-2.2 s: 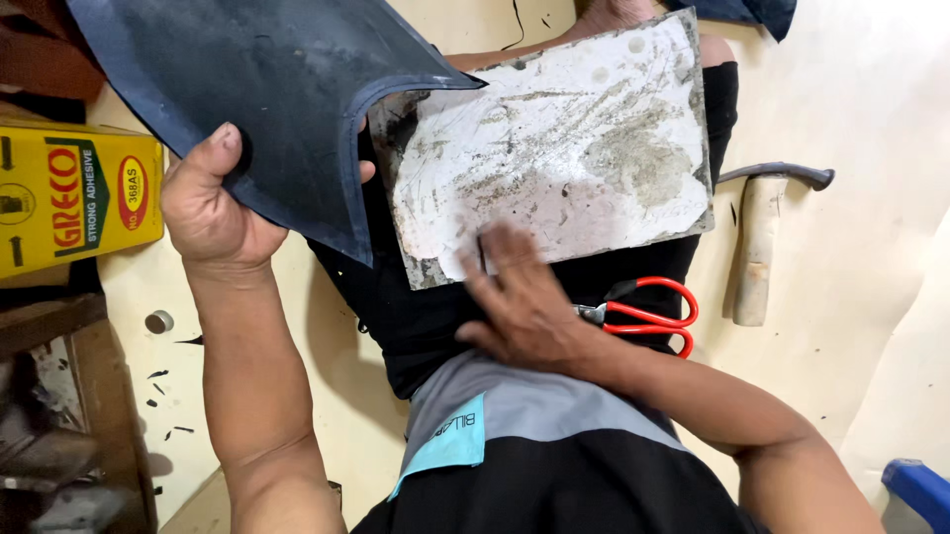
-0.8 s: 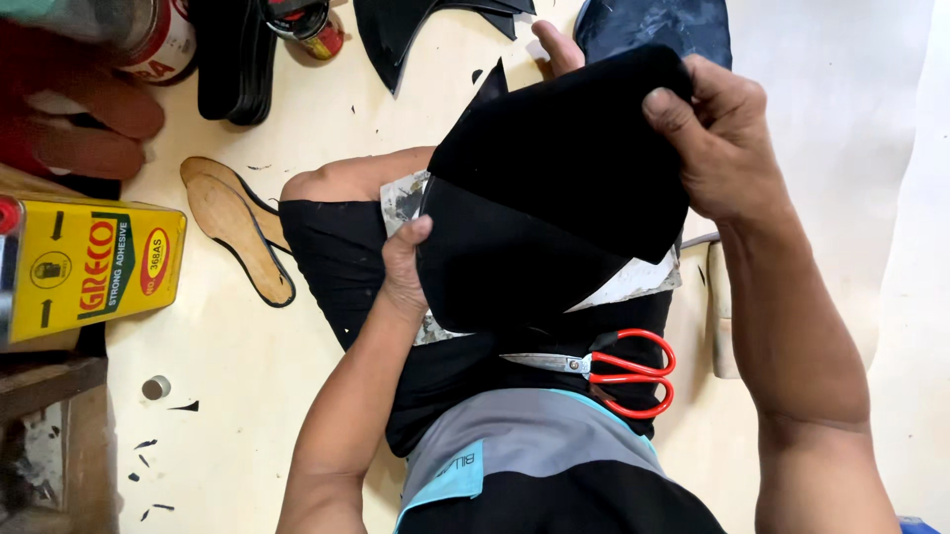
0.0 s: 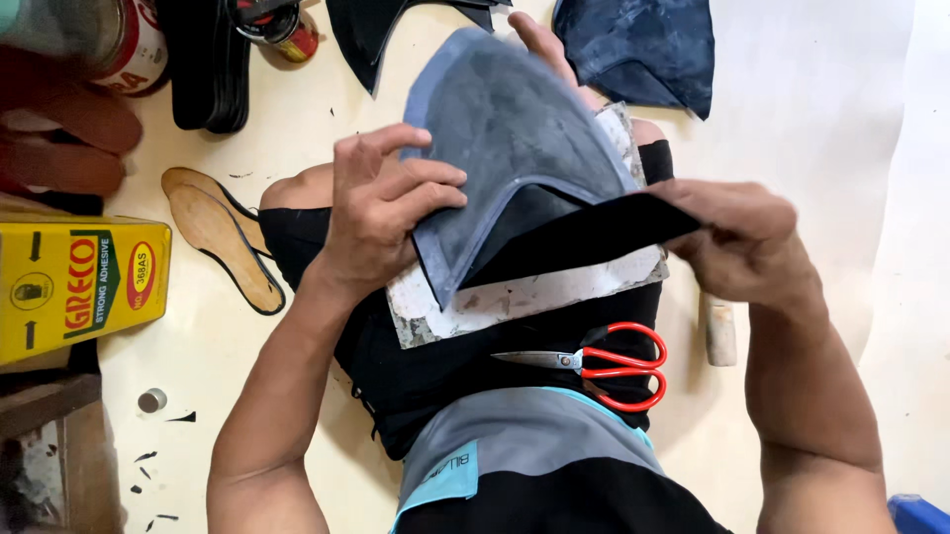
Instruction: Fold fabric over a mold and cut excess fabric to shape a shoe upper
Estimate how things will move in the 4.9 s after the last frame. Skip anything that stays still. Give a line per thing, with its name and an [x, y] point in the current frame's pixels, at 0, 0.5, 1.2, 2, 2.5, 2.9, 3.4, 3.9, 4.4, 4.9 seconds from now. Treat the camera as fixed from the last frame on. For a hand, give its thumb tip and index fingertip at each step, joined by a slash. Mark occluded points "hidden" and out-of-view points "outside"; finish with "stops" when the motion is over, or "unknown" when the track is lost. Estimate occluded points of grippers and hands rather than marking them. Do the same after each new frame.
dark shoe upper with black fabric lining: [520, 171] [519, 208] [525, 213] [509, 207] [539, 205] [544, 201] [534, 201] [528, 194] [534, 189] [568, 181]
left hand: [459, 192]/[461, 200] [459, 288]/[474, 254] [460, 378]/[469, 230] [433, 208]/[427, 208] [493, 253]/[541, 217] [528, 237]/[526, 254] [488, 258]/[475, 265] [554, 274]/[558, 274] [524, 249]/[522, 252] [583, 206]/[549, 130]
right hand: [674, 232]/[654, 209] [561, 325]/[544, 270] [592, 195]/[609, 234] [600, 317]/[579, 245] [605, 307]/[579, 265] [601, 303]/[580, 270] [594, 310]/[579, 277] [594, 307]/[577, 259] [598, 322]/[577, 261] [623, 264]/[639, 272]

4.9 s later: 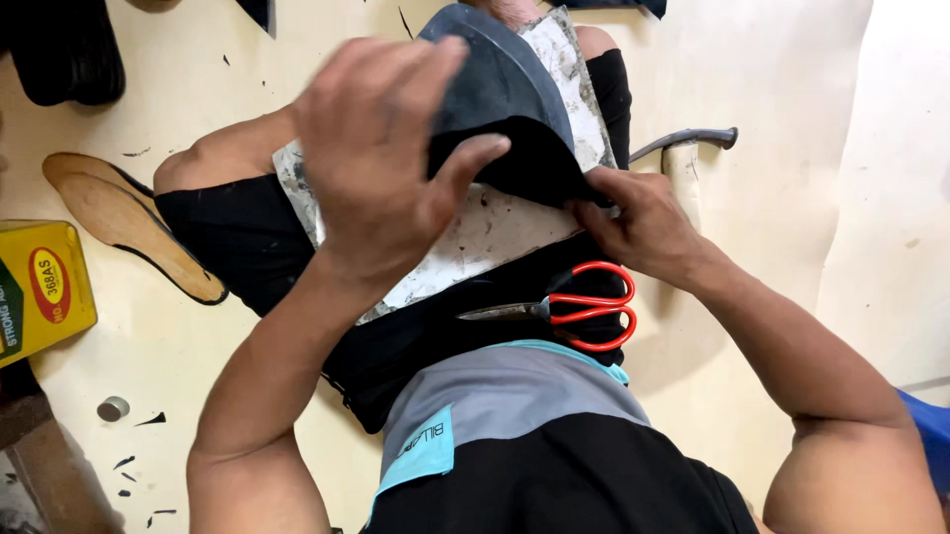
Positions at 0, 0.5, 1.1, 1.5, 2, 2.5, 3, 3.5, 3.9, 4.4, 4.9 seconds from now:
dark shoe upper with black fabric lining: [505, 111] [459, 153] [486, 148] [482, 150] [485, 114] [477, 111] [465, 114] [470, 113] [485, 131] [474, 137] [484, 136]
left hand: [505, 147]/[451, 49] [392, 212]/[380, 216] [437, 237]/[450, 220] [456, 263]/[435, 207] [396, 174]/[405, 187] [448, 206]/[401, 163] [429, 171]/[412, 176] [453, 167]/[420, 140] [463, 203]/[436, 136] [444, 178]/[414, 106] [463, 197]/[429, 132]
right hand: [576, 200]/[594, 207] [571, 235]/[564, 181] [463, 297]/[495, 191] [545, 130]/[536, 122] [541, 192]/[565, 197] [535, 127]/[548, 146] [514, 170]/[536, 161] [476, 166]/[493, 128] [513, 181]/[523, 174] [505, 175]/[537, 170] [501, 189]/[546, 172]

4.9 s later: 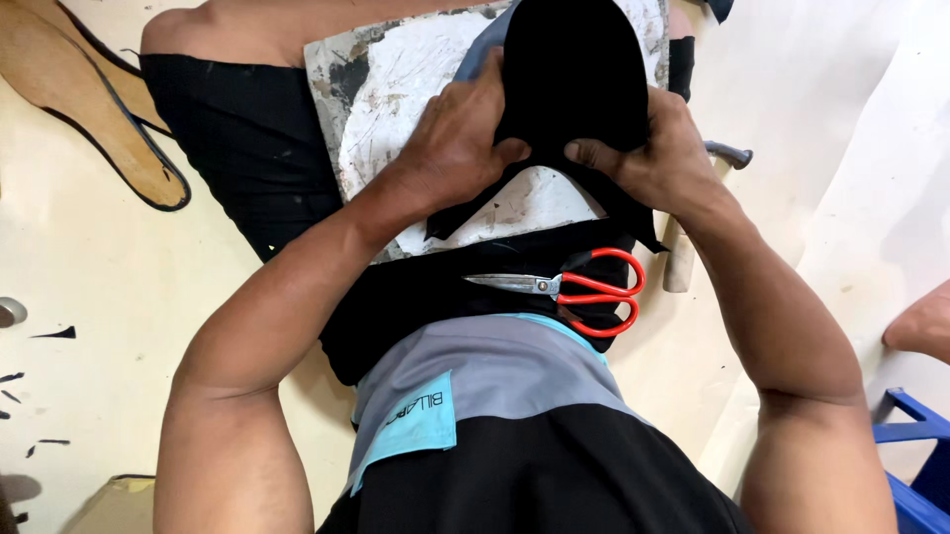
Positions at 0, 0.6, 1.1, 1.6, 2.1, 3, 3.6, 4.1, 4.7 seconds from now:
left hand: [526, 148]/[512, 64] [524, 153]/[529, 34] [535, 138]/[523, 55] [540, 148]/[521, 62] [537, 134]/[513, 61] [535, 123]/[510, 48] [538, 127]/[504, 49] stops
right hand: [570, 149]/[627, 141] [567, 165]/[617, 156] [572, 149]/[623, 146] [572, 145]/[618, 145] [573, 134]/[615, 132] [570, 125]/[619, 122] [572, 131]/[638, 125] [570, 129]/[630, 125] [570, 126]/[625, 122]

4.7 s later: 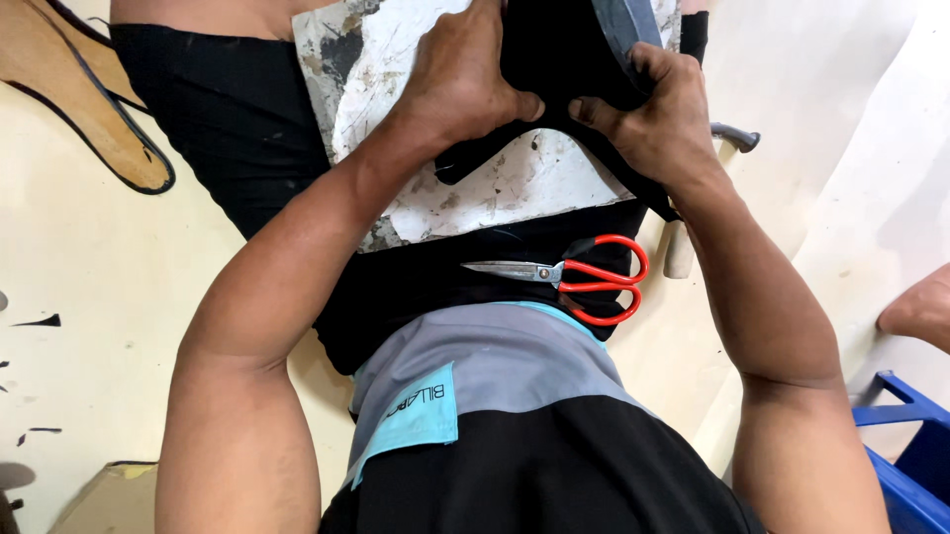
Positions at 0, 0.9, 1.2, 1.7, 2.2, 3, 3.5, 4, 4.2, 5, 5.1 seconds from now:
dark shoe upper with black fabric lining: [572, 56] [561, 24] [526, 49] [557, 39] [559, 52] [563, 59] stops
left hand: [540, 111]/[504, 31] [536, 91]/outside [590, 194]/[618, 155] [580, 196]/[569, 110] [581, 197]/[570, 110] [580, 197]/[569, 109] [577, 194]/[567, 107] [577, 192]/[581, 112] [579, 187]/[583, 111] stops
right hand: [576, 110]/[634, 106] [568, 87]/[630, 57] [566, 87]/[625, 55] [591, 81]/[611, 56] [621, 117]/[665, 117] [604, 124]/[656, 139] [600, 114]/[664, 134] [600, 114]/[658, 130] [600, 113]/[666, 132] [624, 137]/[655, 140] [624, 137]/[655, 140]

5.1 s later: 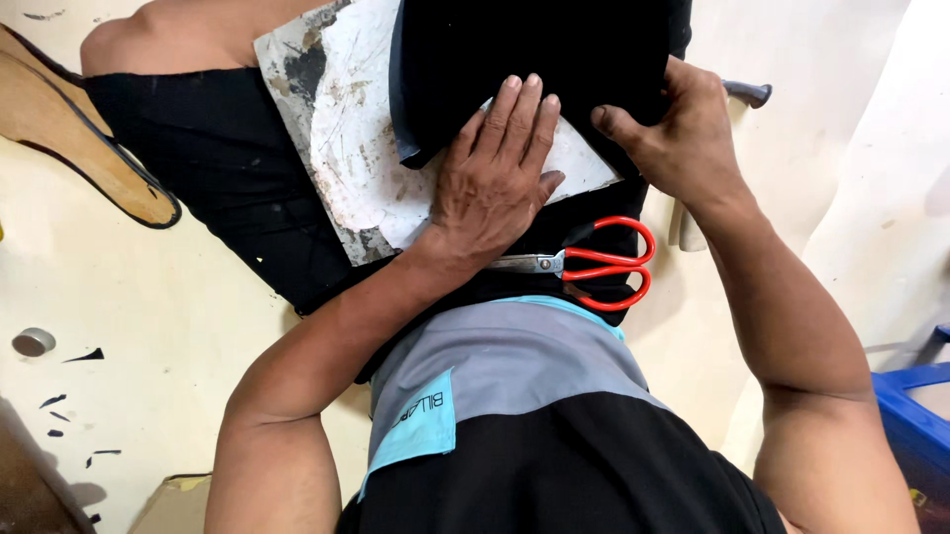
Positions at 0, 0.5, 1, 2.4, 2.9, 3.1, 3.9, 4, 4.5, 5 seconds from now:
dark shoe upper with black fabric lining: [527, 44] [524, 31] [525, 26] [530, 29] [529, 30] [528, 30] [527, 33] [526, 33] [526, 32] [569, 17]
left hand: [558, 172]/[555, 98] [562, 143]/[553, 73] [558, 138]/[573, 75] [572, 164]/[595, 94] [576, 166]/[606, 99] [579, 164]/[622, 111] [577, 165]/[605, 103] [576, 165]/[610, 109] [584, 162]/[619, 118] [590, 196]/[605, 188]
right hand: [598, 113]/[630, 112] [603, 80]/[655, 85] [615, 104]/[665, 103] [628, 121]/[664, 116] [628, 120]/[665, 109] [628, 117]/[666, 112] [637, 132]/[669, 111] [635, 131]/[668, 110] [633, 135]/[663, 111] [640, 16]/outside

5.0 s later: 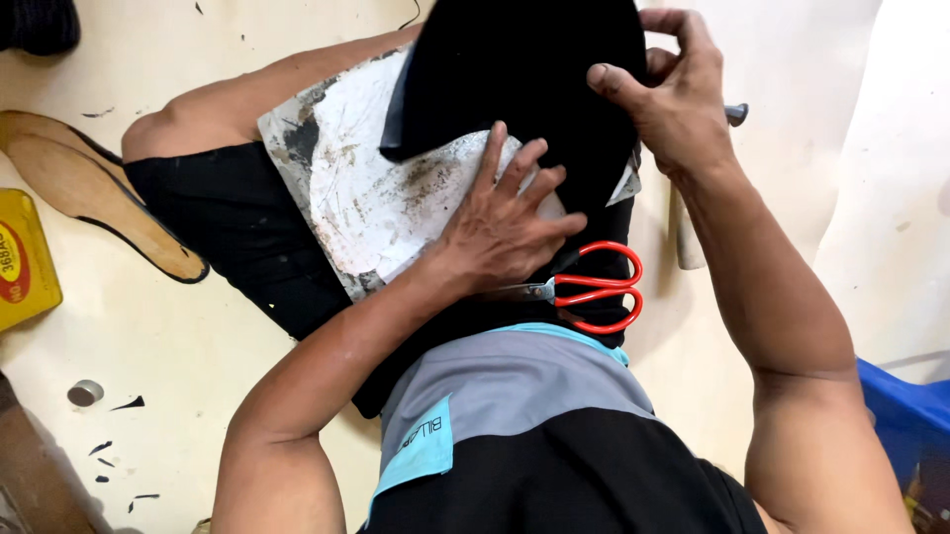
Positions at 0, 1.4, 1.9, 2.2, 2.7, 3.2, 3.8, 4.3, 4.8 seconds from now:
dark shoe upper with black fabric lining: [527, 77] [572, 158] [571, 163] [573, 164] [576, 186] [568, 182] [567, 172] [562, 167] [557, 165]
left hand: [566, 230]/[578, 222] [434, 120]/[440, 72] [427, 109]/[425, 80] [437, 122]/[425, 83] [463, 140]/[446, 126] [439, 120]/[429, 102] [458, 98]/[446, 83] [440, 76]/[433, 81] [422, 74]/[423, 81]
right hand: [591, 69]/[634, 28] [473, 85]/[511, 82] [529, 132]/[563, 92] [521, 132]/[525, 85] [493, 134]/[512, 120] [503, 138]/[523, 110] [481, 106]/[501, 88] [473, 93]/[509, 88] [476, 93]/[517, 93]

